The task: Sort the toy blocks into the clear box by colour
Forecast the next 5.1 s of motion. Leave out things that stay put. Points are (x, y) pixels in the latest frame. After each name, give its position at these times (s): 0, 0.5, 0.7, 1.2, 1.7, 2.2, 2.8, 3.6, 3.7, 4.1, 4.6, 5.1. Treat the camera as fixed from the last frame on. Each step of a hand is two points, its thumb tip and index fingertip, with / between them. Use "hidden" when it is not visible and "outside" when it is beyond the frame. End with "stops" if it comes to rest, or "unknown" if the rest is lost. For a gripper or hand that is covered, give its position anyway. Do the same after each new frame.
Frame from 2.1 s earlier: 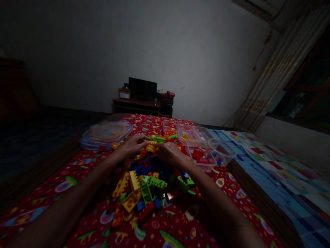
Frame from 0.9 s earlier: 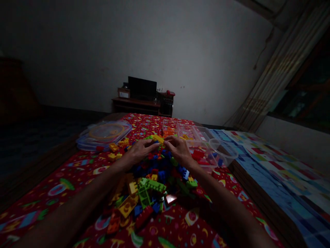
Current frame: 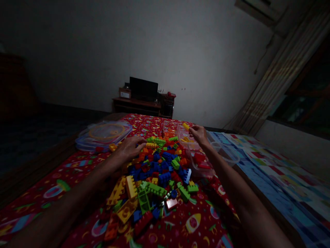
small yellow block: hidden hidden hidden (161, 136) (191, 134) (195, 132) hidden hidden hidden hidden hidden hidden
left hand: (146, 144)/(147, 144) (138, 139)/(140, 140) (132, 140)/(134, 140) (133, 147)/(134, 146) (134, 149)/(138, 149) (135, 149)/(138, 148) (141, 147)/(144, 146) (151, 157)/(155, 154) (150, 157)/(154, 154) (148, 157)/(151, 153) (151, 148)/(151, 146) (160, 143)/(158, 141)
right hand: (190, 129)/(188, 131) (173, 135)/(171, 139) unknown

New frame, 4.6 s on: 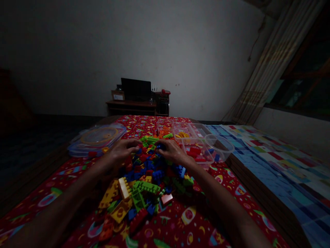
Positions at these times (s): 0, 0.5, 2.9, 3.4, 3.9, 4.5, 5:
blue block: (160, 146) (164, 138) hidden hidden hidden hidden hidden
left hand: (142, 148)/(143, 146) (149, 141)/(149, 140) (144, 173)/(157, 164) (187, 196)/(192, 187) (175, 169)/(177, 168) (148, 136)/(148, 134) unknown
right hand: (157, 150)/(153, 146) (164, 143)/(160, 138) unknown

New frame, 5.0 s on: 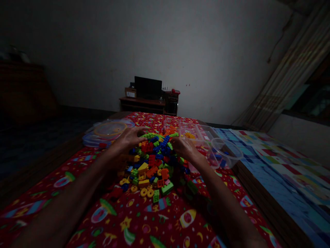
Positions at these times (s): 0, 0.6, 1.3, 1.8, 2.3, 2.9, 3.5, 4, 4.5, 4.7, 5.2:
long green block: hidden (167, 137) (212, 133) hidden hidden hidden hidden hidden hidden hidden hidden
green block: hidden hidden hidden hidden (164, 143) (210, 128) hidden hidden hidden hidden hidden
green studded block: hidden hidden hidden hidden hidden hidden hidden (161, 142) (179, 137) (202, 131) hidden
right hand: (175, 146)/(172, 148) (173, 140)/(172, 139) (214, 131)/(215, 135) (200, 127)/(200, 128) (166, 145)/(167, 145) (213, 129)/(213, 129) (203, 123)/(200, 123) (163, 149)/(161, 148) (181, 140)/(181, 139) (204, 133)/(203, 133) (210, 130)/(208, 132)

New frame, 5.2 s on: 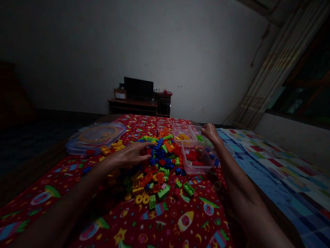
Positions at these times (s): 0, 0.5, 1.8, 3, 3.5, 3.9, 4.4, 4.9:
red block: hidden hidden hidden hidden hidden hidden (149, 162) (175, 136)
left hand: (151, 156)/(155, 146) (154, 146)/(155, 141) (151, 144)/(150, 140) (144, 162)/(147, 160) (149, 168)/(154, 162) (142, 156)/(147, 153) (143, 157)/(144, 156) (147, 152)/(147, 149)
right hand: (203, 130)/(201, 132) (153, 150)/(150, 141) (185, 142)/(184, 142) (195, 141)/(198, 142) (181, 141)/(184, 145) (153, 168)/(149, 167) (151, 167)/(149, 164) (176, 140)/(175, 138)

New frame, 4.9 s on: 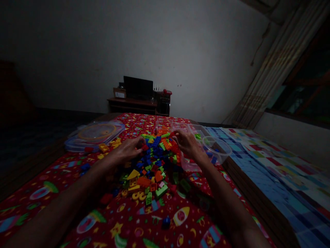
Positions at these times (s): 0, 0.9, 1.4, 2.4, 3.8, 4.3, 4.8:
long blue block: hidden hidden (155, 143) hidden (189, 128) hidden hidden
left hand: (144, 150)/(145, 147) (146, 148)/(145, 143) (147, 152)/(149, 150) (138, 144)/(142, 145) (158, 160)/(162, 155) (167, 211)/(171, 215) (143, 155)/(146, 153)
right hand: (173, 138)/(172, 136) (171, 147)/(166, 144) (172, 144)/(168, 146) unknown

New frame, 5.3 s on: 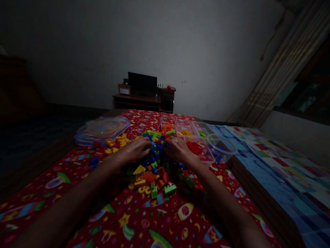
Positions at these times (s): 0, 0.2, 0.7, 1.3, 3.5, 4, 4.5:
blue block: hidden hidden (158, 144) (175, 130) hidden hidden hidden
small yellow block: hidden hidden hidden hidden (143, 156) (188, 130) hidden
left hand: (150, 149)/(151, 153) (150, 147)/(152, 149) (155, 142)/(154, 137) (155, 145)/(156, 143) (136, 154)/(138, 149) (131, 158)/(138, 157) (131, 152)/(136, 147)
right hand: (165, 149)/(164, 147) (163, 149)/(165, 148) (161, 145)/(159, 143) (175, 133)/(174, 132) (149, 159)/(147, 159) (192, 128)/(188, 128) unknown

